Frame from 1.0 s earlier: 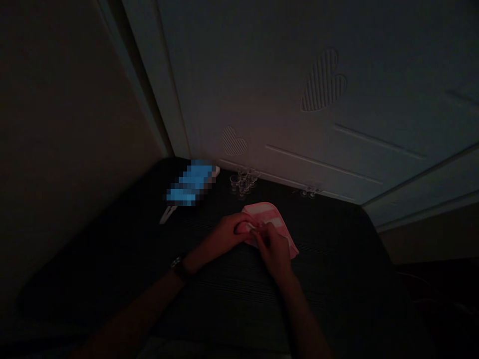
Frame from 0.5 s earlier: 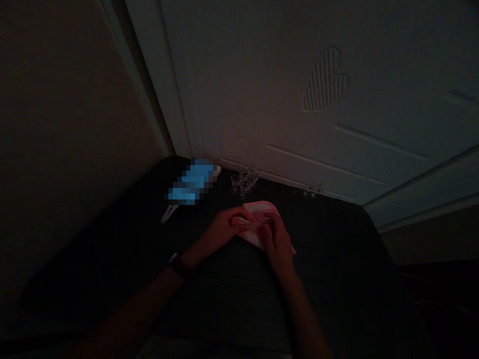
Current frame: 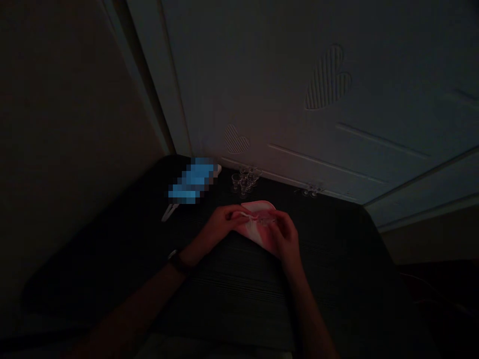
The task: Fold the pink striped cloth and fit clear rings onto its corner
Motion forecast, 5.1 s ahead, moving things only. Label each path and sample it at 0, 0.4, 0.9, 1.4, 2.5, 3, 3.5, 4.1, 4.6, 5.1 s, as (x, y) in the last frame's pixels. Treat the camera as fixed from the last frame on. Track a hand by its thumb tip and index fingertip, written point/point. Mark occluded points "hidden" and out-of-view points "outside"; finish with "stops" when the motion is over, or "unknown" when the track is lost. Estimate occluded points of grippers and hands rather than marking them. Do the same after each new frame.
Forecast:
pink and white striped cloth: (261, 225) (259, 224) (265, 223) (264, 223) (260, 233) (260, 234) (264, 232) (261, 232) (267, 233) (269, 235)
clear plastic ring clip: (264, 219) (266, 224) (260, 233) (264, 229) (266, 225) (265, 228) (288, 220) (271, 230) (295, 221) (285, 224)
left hand: (249, 219)/(252, 215) (250, 220)/(256, 214) (252, 224)/(255, 220) (252, 221)/(256, 217) (250, 229)/(257, 222) (252, 231)/(251, 231) (239, 216)/(246, 214) (237, 217)/(244, 217) (250, 232)/(258, 222) (251, 237)/(258, 217)
right hand: (272, 223)/(271, 215) (266, 229)/(267, 220) (258, 233)/(251, 228) (262, 229)/(258, 230) (269, 226)/(266, 224) (264, 227)/(261, 226) (286, 223)/(283, 223) (269, 226)/(264, 224) (293, 222)/(291, 219) (278, 221)/(276, 218)

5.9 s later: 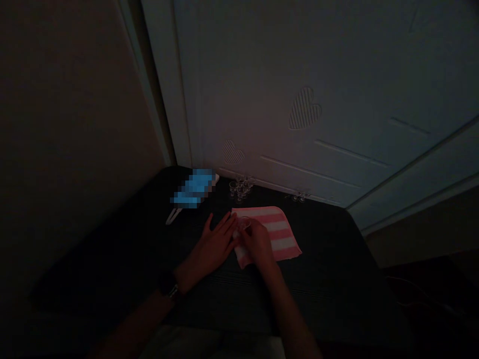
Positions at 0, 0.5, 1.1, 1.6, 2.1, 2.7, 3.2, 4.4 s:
clear plastic ring clip: (246, 227) (283, 222) (290, 216) (255, 237) (261, 235) (262, 237) (272, 245) (263, 249)
left hand: (236, 240)/(243, 225) (237, 241)/(242, 223) (238, 244)/(243, 225) (231, 248)/(244, 249) (231, 252)/(243, 254) (230, 256)/(248, 249) (231, 251)/(245, 247) (234, 253)/(242, 258)
right hand: (243, 227)/(240, 223) (277, 222)/(275, 221) (285, 220)/(283, 220) (248, 239)/(247, 239) (259, 238)/(256, 237) (260, 237)/(258, 238) (269, 246)/(267, 245) (260, 255)/(262, 262)

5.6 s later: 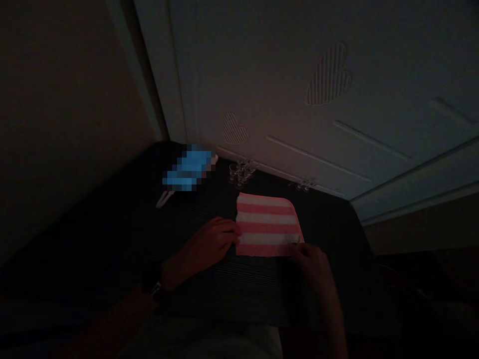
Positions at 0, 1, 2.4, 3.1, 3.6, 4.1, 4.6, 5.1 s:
clear plastic ring clip: (296, 241) (282, 240) (251, 232) (270, 230) (302, 236) (256, 221) (302, 226) (289, 222)
left hand: (233, 240)/(241, 246) (233, 240)/(241, 246) (230, 240)/(241, 247) (230, 238)/(241, 246) (232, 240)/(243, 246) (230, 238)/(245, 239) (228, 238)/(243, 240) (229, 235)/(245, 233)
right hand: (291, 246)/(291, 259) (280, 245)/(282, 261) (251, 233)/(247, 235) (266, 231)/(263, 231) (296, 236)/(294, 235) (253, 223)/(252, 225) (298, 225)/(295, 227) (284, 222)/(280, 221)

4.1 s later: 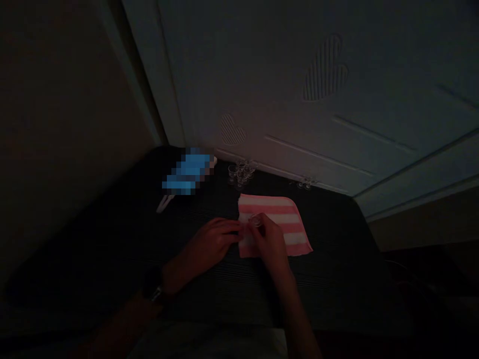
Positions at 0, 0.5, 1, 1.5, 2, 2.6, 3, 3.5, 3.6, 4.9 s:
pink and white striped cloth: (273, 225) (270, 227) (269, 232) (271, 231) (280, 231) (263, 244) stops
clear plastic ring clip: (255, 221) (302, 224) (288, 221) (249, 220) (303, 219) (283, 227) (245, 229) (295, 230) (296, 230) (278, 211)
left hand: (230, 239)/(244, 240) (228, 239)/(243, 240) (228, 236)/(244, 233) (226, 236)/(241, 233) (225, 234)/(239, 230) (227, 235)/(237, 236) (226, 236)/(232, 241) (227, 236)/(233, 241) (227, 236)/(233, 241) (226, 231)/(239, 224)
right hand: (252, 223)/(251, 226) (298, 224)/(295, 225) (283, 221)/(279, 220) (249, 221)/(246, 221) (300, 220)/(298, 220) (278, 228)/(274, 227) (244, 229)/(239, 231) (289, 231)/(286, 230) (291, 231)/(289, 231) (275, 212)/(272, 215)

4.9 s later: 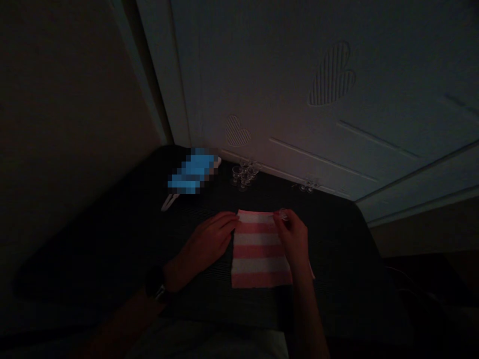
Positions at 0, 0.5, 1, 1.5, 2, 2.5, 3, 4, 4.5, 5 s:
clear plastic ring clip: (282, 214) (266, 216) (264, 222) (299, 226) (260, 225) (267, 225) (286, 227) (314, 253) (245, 249) (310, 253)
left hand: (229, 233)/(242, 226) (229, 234)/(242, 229) (230, 234)/(243, 228) (229, 235)/(243, 231) (228, 235)/(242, 230) (229, 235)/(243, 231) (229, 235)/(243, 231) (236, 247)/(246, 229) stops
right hand: (280, 215)/(276, 218) (267, 215)/(263, 217) (265, 221)/(261, 225) (296, 224)/(292, 225) (262, 225)/(258, 228) (267, 223)/(262, 224) (284, 226)/(280, 228) (303, 253)/(299, 254) (246, 247)/(239, 251) (306, 251)/(301, 252)

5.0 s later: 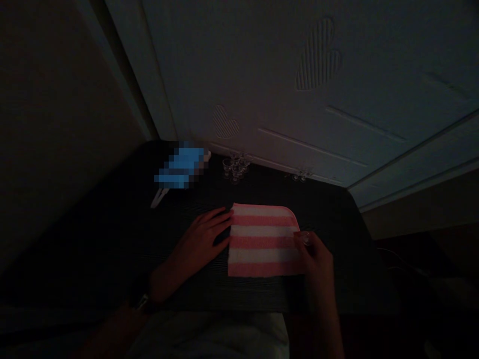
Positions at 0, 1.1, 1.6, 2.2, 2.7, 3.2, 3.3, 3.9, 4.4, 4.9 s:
clear plastic ring clip: (305, 239) (274, 233) (260, 239) (301, 203) (307, 191) (312, 191) (312, 189) (313, 181) (311, 179) (311, 175)
right hand: (300, 238)/(296, 239) (276, 235)/(275, 233) (261, 242)/(260, 242) (304, 204)/(300, 200) (308, 193)/(306, 194) (309, 191)/(306, 190) (308, 190)/(309, 188) (312, 181)/(316, 179) (309, 180)/(314, 178) (303, 198)/(301, 195)

